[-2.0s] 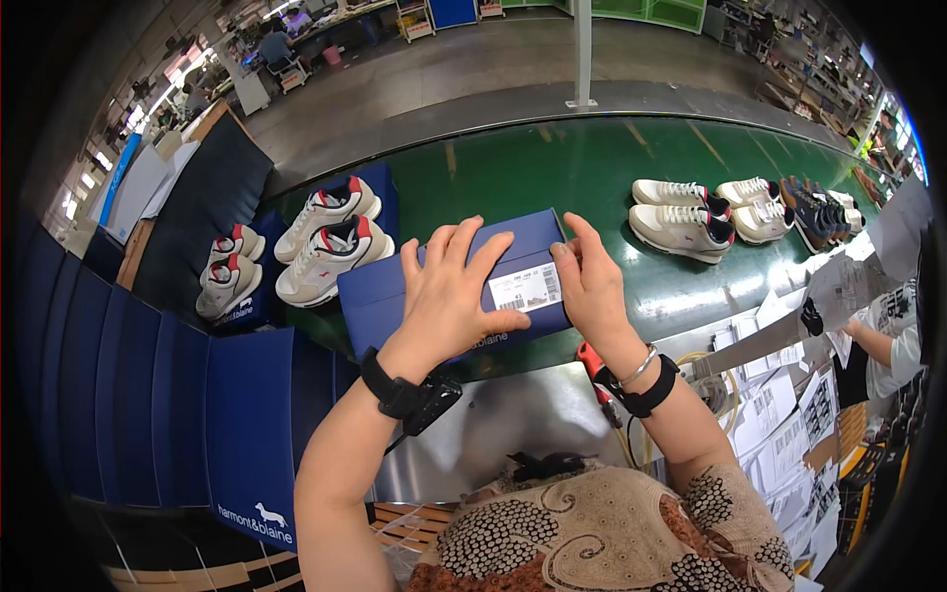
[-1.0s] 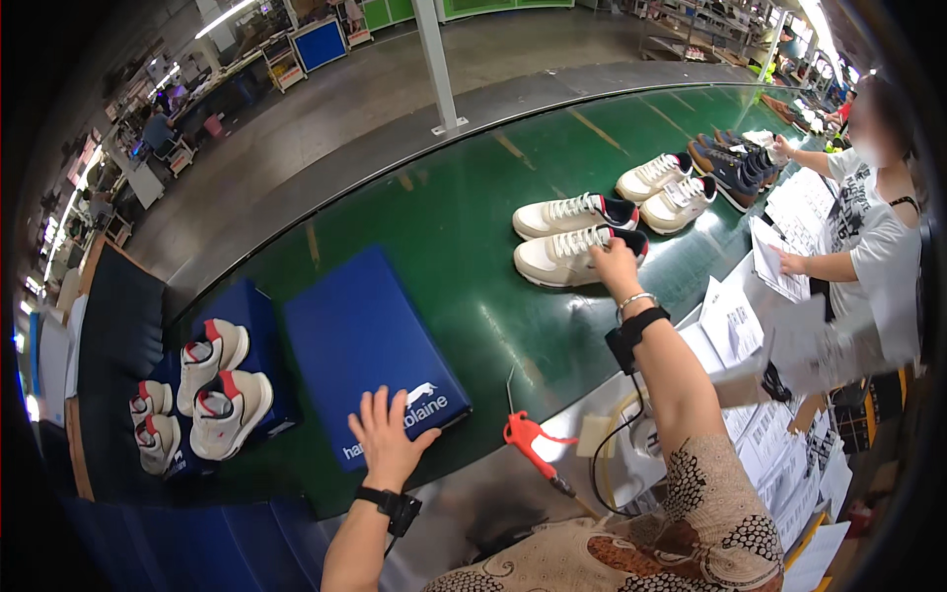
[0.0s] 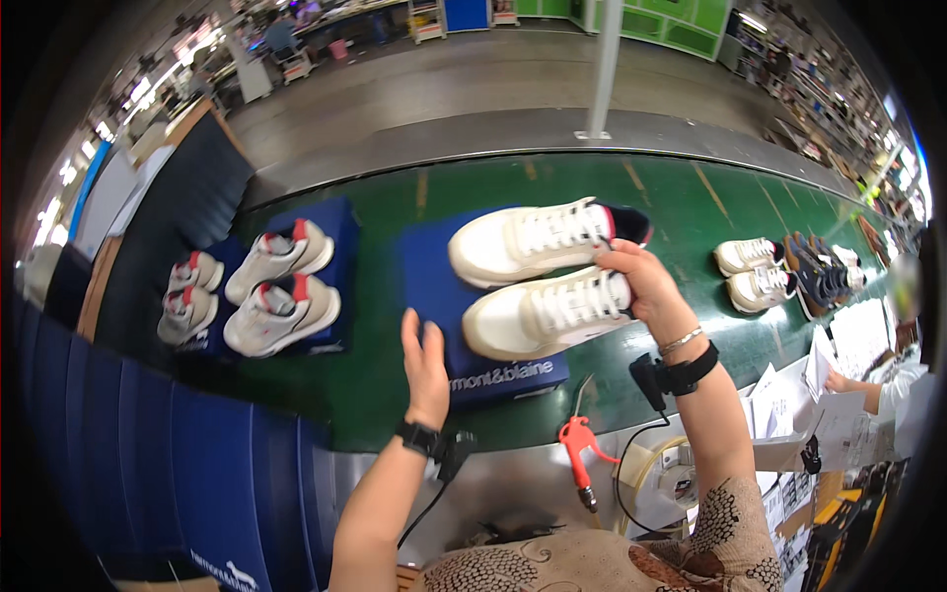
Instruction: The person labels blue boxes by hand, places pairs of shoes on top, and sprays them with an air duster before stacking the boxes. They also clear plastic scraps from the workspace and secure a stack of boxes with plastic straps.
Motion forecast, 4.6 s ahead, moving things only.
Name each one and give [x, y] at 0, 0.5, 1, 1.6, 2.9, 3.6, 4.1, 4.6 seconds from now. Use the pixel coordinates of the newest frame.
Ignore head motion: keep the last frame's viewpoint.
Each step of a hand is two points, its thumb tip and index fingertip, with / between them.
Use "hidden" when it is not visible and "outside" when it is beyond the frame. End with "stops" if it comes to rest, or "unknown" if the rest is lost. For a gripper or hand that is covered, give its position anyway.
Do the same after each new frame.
blue shoe box: [481, 318] [467, 330] [467, 330] [467, 330] [467, 330] [467, 330] [456, 345] [453, 324]
white sneaker with red trim: [545, 241] [474, 283] [469, 281] [468, 270] [458, 270] [424, 202] stops
white sneaker with red trim: [550, 312] [490, 347] [490, 347] [490, 347] [490, 347] [478, 332] [447, 256] [447, 256]
red air duster gun: [579, 448] [586, 438] [628, 413] [559, 345] [606, 423] [629, 459] [592, 453] [586, 458]
left hand: [460, 345]/[438, 320] [403, 324]/[392, 320] [402, 306]/[384, 291] [398, 293]/[400, 287] [408, 323]/[378, 309] [401, 342]/[401, 336] [486, 395]/[472, 394] [500, 354]/[493, 341]
right hand: [596, 258]/[592, 247] [578, 438]/[596, 408] [608, 435]/[628, 391] [535, 381]/[549, 346] [594, 441]/[605, 415] [608, 474]/[617, 445] [582, 466]/[587, 432] [582, 468]/[584, 444]

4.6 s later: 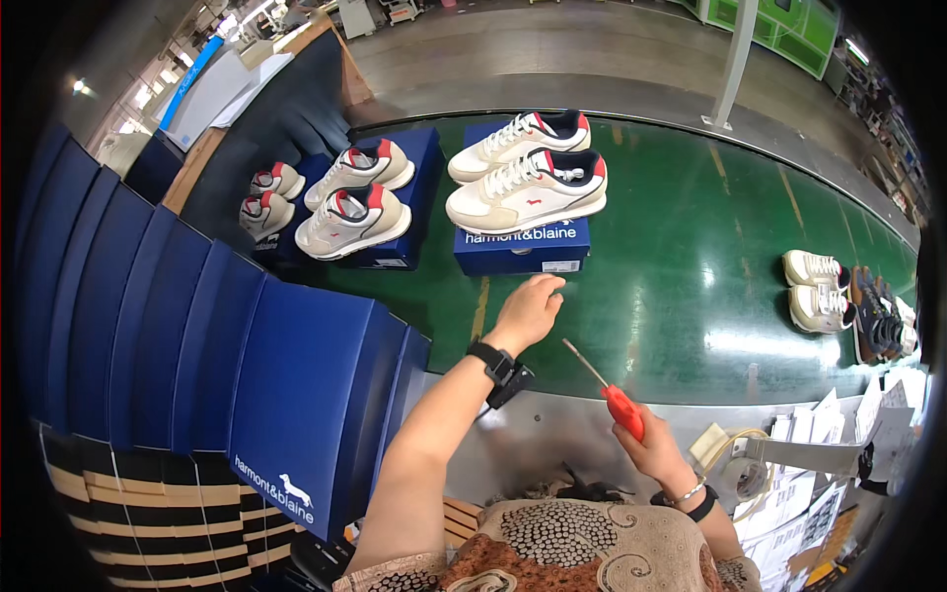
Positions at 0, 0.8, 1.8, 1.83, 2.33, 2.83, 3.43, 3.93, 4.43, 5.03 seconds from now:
blue shoe box: [521, 222] [521, 222] [521, 222] [521, 222] [521, 222] [521, 222] [521, 222] [521, 222] [521, 222] [502, 234]
blue shoe box: [314, 400] [327, 388] [583, 306] [594, 307] [637, 278] [728, 380] [713, 396] [693, 400] [635, 388] [645, 389]
red air duster gun: [623, 410] [655, 439] [716, 459] stops
left hand: [561, 297]/[557, 285] [366, 484]/[328, 461] [612, 291]/[581, 224] [658, 268]/[625, 202] [705, 247]/[704, 196] [777, 397]/[796, 367] [760, 438]/[786, 409] [723, 487]/[748, 468] [566, 345]/[563, 338] [495, 280]/[498, 251]
right hand: [614, 434]/[623, 410] [631, 434]/[653, 404] [676, 416]/[696, 395] [684, 410]/[702, 392] [710, 381]/[718, 373] [707, 430]/[708, 419] [741, 404]/[738, 394] [785, 445]/[795, 404] [685, 467]/[712, 416] [700, 462]/[716, 433]

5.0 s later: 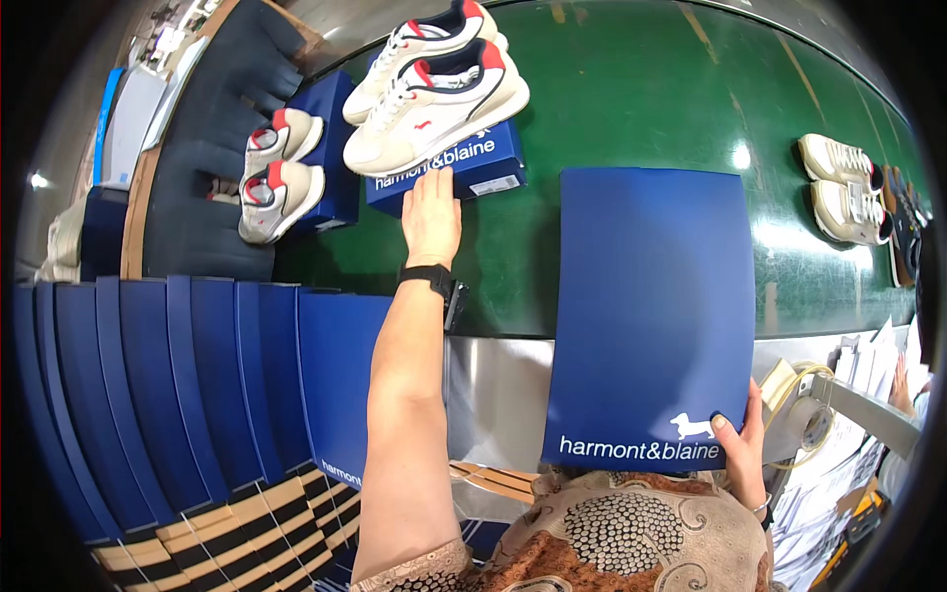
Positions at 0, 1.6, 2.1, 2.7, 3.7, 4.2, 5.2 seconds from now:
blue shoe box: [444, 151] [456, 88] [461, 154] [452, 154] [401, 178] stops
blue shoe box: [654, 314] [661, 303] [669, 299] [676, 297] [751, 311] [754, 208] [785, 196]
white sneaker with red trim: [414, 56] outside [378, 75] stops
white sneaker with red trim: [435, 112] [430, 9] [419, 136] stops
left hand: [455, 202]/[448, 170] [432, 95]/[406, 84] [470, 210]/[461, 187] [535, 177]/[486, 194] [661, 393]/[709, 371] [756, 127]/[725, 65] [755, 139]/[763, 95]
right hand: [718, 417]/[741, 369] [715, 414]/[728, 382] [717, 410]/[731, 375] [725, 409]/[736, 379] [790, 327]/[764, 296] [797, 382]/[823, 336] [820, 232]/[822, 223]

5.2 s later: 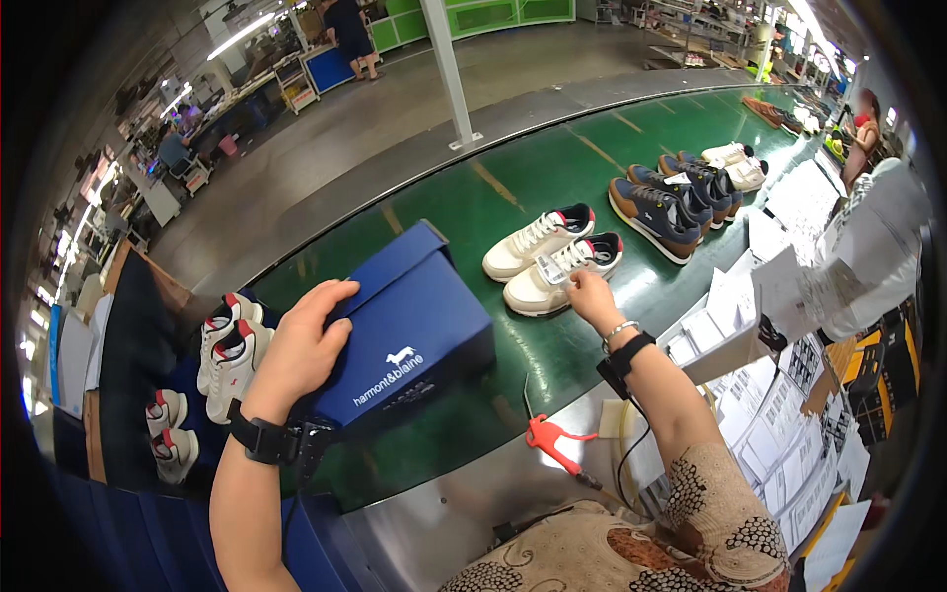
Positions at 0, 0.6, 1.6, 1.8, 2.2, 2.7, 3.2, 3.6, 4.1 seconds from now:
blue shoe box: [397, 333] [419, 353] [403, 387] [405, 387] [407, 388] [401, 396] [415, 377] [423, 382] [420, 323]
white barcode label: [552, 269] [558, 223] [516, 363] [499, 355] [483, 357] [477, 359] [507, 314] [535, 363] hidden
pair of white sneakers: [552, 260] [552, 260] [552, 260] [552, 260] [552, 260] [552, 260] [552, 260] [552, 260] [533, 266]
left hand: [347, 324]/[352, 291] [422, 330]/[412, 302] [486, 410]/[461, 387] [469, 392]/[452, 391] [454, 396]/[434, 406] [450, 397]/[416, 398] [432, 360]/[410, 331] [468, 401]/[458, 387] [447, 411]/[438, 385]
right hand: [568, 288]/[571, 278] [553, 239]/[553, 238] [518, 403]/[477, 348] [507, 393]/[469, 332] [493, 379]/[469, 327] [494, 374]/[471, 319] [483, 431]/[452, 376] [596, 306]/[597, 268] [543, 269]/[562, 237]

